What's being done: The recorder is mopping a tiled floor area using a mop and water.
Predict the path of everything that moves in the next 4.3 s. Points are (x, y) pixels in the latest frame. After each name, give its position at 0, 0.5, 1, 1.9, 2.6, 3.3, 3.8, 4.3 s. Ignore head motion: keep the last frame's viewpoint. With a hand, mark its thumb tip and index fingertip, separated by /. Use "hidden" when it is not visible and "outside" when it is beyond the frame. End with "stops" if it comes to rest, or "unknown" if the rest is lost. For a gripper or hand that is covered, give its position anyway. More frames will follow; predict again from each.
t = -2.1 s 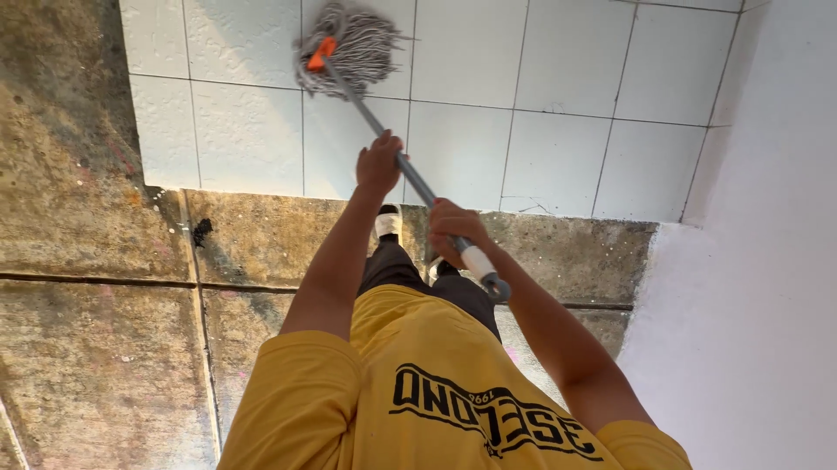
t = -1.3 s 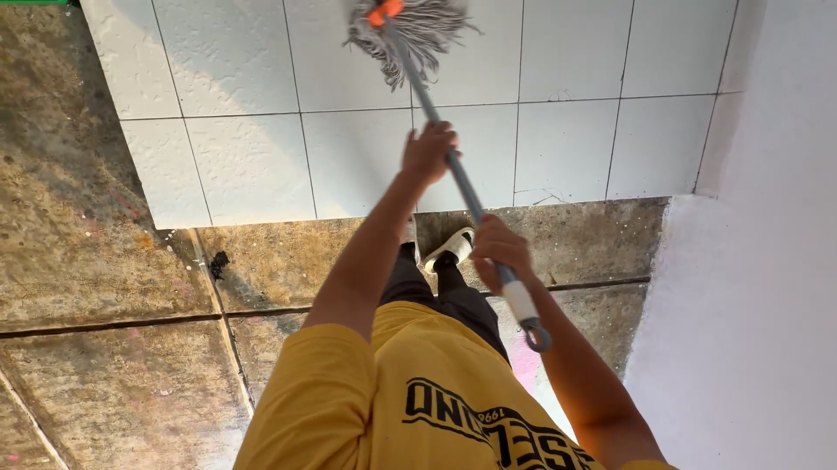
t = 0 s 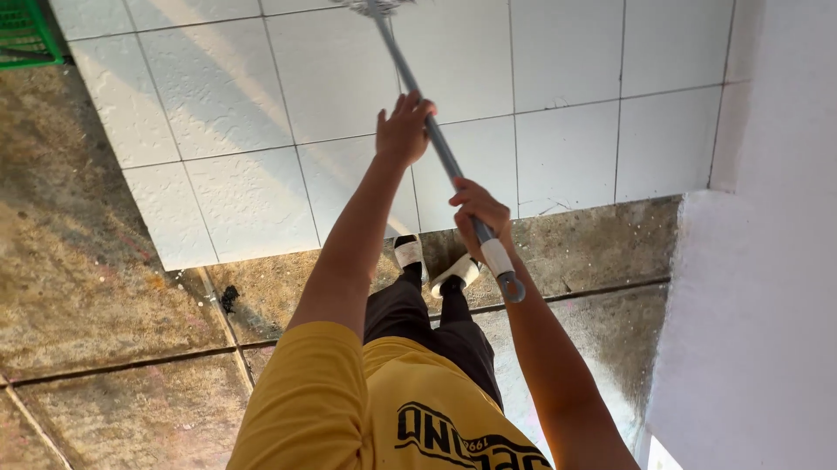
string mop with grey handle and orange head: (420, 104) (357, 149) (361, 194) (386, 366) (282, 387) (144, 403) (89, 394) (145, 381)
left hand: (427, 131)/(430, 114) (389, 157)/(381, 154) (408, 205)/(394, 204) (427, 337)/(417, 335) (334, 347)/(327, 346) (224, 367)/(221, 366) (178, 340)/(171, 347) (236, 355)/(226, 354)
right hand: (457, 207)/(458, 215) (396, 262)/(403, 265) (429, 316)/(439, 325) outside outside outside outside outside

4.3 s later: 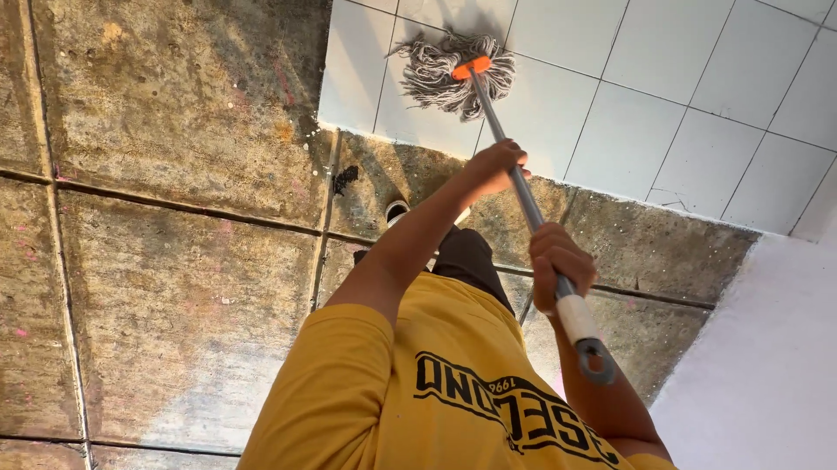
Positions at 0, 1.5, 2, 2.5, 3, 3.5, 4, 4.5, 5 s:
string mop with grey handle and orange head: (507, 153) (531, 85) (476, 45) (498, 31) (569, 64) outside outside outside outside
left hand: (530, 181)/(515, 178) (514, 149)/(507, 139) (477, 108)/(464, 100) (498, 92)/(487, 89) (550, 127)/(543, 123) (486, 51)/(470, 47) (452, 13)/(442, 7) outside outside
right hand: (540, 254)/(543, 272) (545, 171)/(539, 192) (510, 133)/(511, 157) (527, 107)/(523, 131) (618, 124)/(602, 145) (541, 78)/(544, 102) (504, 11)/(494, 39) outside outside

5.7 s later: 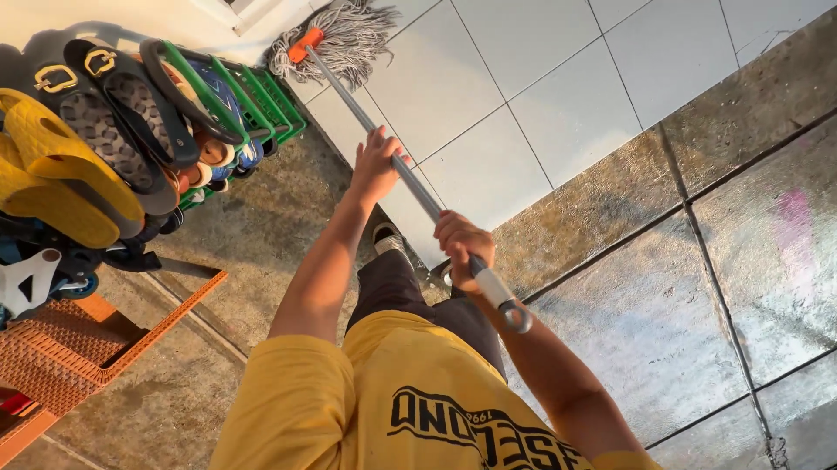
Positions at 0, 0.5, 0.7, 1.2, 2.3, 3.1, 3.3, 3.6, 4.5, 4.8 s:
string mop with grey handle and orange head: (381, 141) (478, 120) (481, 166) (358, 190) (476, 413) (339, 177) (377, 200) (445, 282) (405, 155) (426, 165)
left hand: (408, 157)/(398, 152) (489, 142)/(481, 129) (499, 185)/(486, 181) (383, 195)/(374, 192) (485, 395)/(471, 389) (357, 192)/(351, 184) (395, 209)/(389, 206) (457, 284)/(440, 284) (403, 164)/(408, 155) (424, 180)/(425, 163)
right hand: (451, 242)/(448, 257) (522, 233)/(516, 244) (568, 299)/(549, 303) (414, 308)/(415, 314) outside (358, 310)/(360, 313) (397, 339)/(395, 347) (449, 441)/(440, 443) (421, 270)/(416, 277) (438, 283)/(431, 291)

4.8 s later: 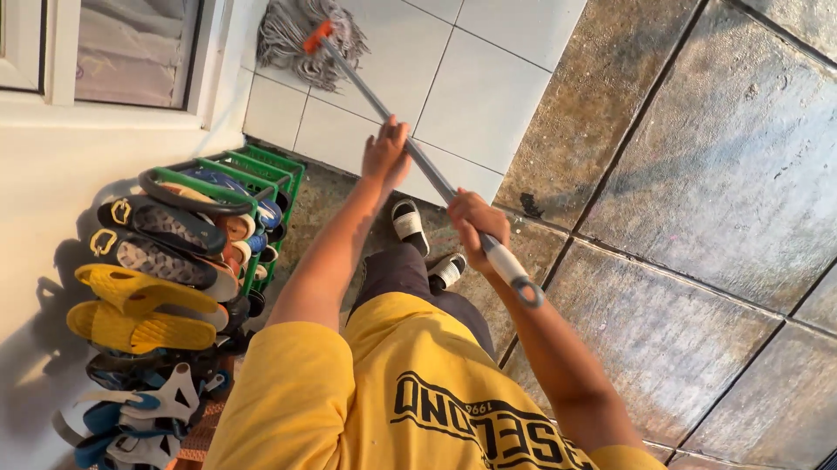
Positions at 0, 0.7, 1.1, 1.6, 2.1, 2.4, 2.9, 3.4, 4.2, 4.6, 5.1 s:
string mop with grey handle and orange head: (396, 128) (582, 192) (477, 131) (418, 89) (612, 159) (640, 168) (552, 146) (533, 176) (475, 152) (377, 179) (341, 175)
left hand: (413, 144)/(405, 128) (586, 205)/(569, 197) (470, 134)/(471, 132) (428, 112)/(424, 99) (614, 182)/(604, 172) (624, 174)/(630, 170) (540, 153)/(548, 149) (539, 180)/(545, 172) (507, 158)/(494, 160) (405, 174)/(400, 175) (379, 168)/(372, 174)
right hand: (457, 219)/(459, 230) (648, 302)/(642, 311) (568, 219)/(559, 226) (480, 180)/(484, 184) (717, 266)/(718, 276) (788, 282)/(765, 287) (671, 274)/(658, 276) (691, 291)/(673, 294) (585, 247)/(585, 257) (486, 226)/(491, 238) (438, 232)/(447, 242)

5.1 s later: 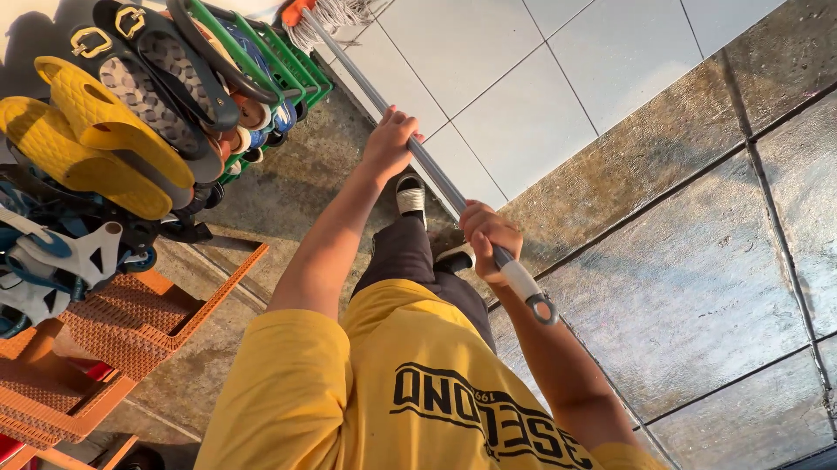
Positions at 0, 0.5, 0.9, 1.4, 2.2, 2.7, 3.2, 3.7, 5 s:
string mop with grey handle and orange head: (394, 120) (479, 244) (488, 261) (378, 143) (516, 316) (530, 335) (418, 135) (516, 184) (612, 174)
left hand: (423, 134)/(413, 136) (506, 247)/(492, 246) (510, 255)/(495, 256) (396, 159)/(389, 151) (534, 326)/(518, 316) (546, 333)/(526, 329) (420, 149)/(417, 140) (522, 200)/(504, 196) (592, 170)/(581, 163)
right hand: (474, 232)/(474, 246) (567, 389)/(563, 395) (573, 411)/(561, 407) (420, 271)/(424, 276) outside outside (453, 264)/(456, 269) (572, 328)/(570, 337) (701, 318)/(718, 316)

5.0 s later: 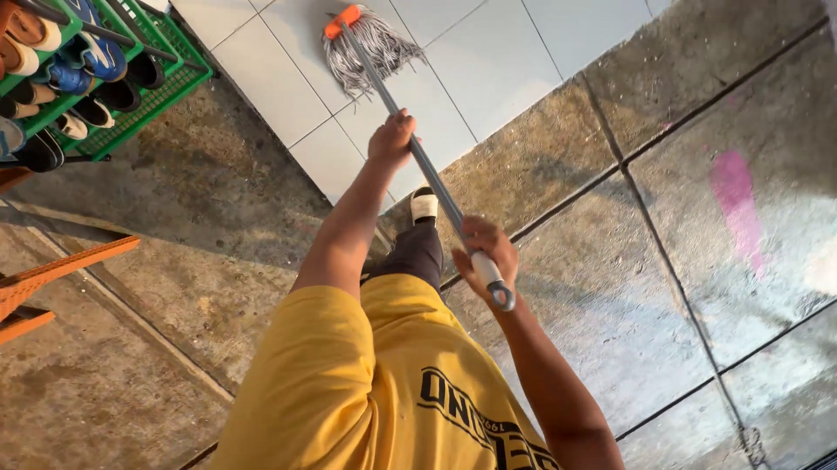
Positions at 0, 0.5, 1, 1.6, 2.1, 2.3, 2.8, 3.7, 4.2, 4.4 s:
string mop with grey handle and orange head: (399, 120) outside (456, 20) (612, 131) (550, 36) outside outside (685, 147) outside outside
left hand: (420, 142)/(409, 135) (377, 37)/(378, 4) (499, 70)/(481, 74) (631, 166)/(609, 173) (546, 76)/(541, 66) (484, 41)/outside (487, 2)/outside (699, 186)/(668, 191) (561, 60)/(554, 10) (510, 27)/outside
right hand: (455, 247)/(469, 243) (421, 69)/(427, 65) (581, 110)/(591, 112) (824, 229)/(835, 234) (689, 112)/(690, 124) (586, 42)/(581, 49) outside/(599, 3) outside (684, 71)/(676, 75) (569, 4)/(571, 7)

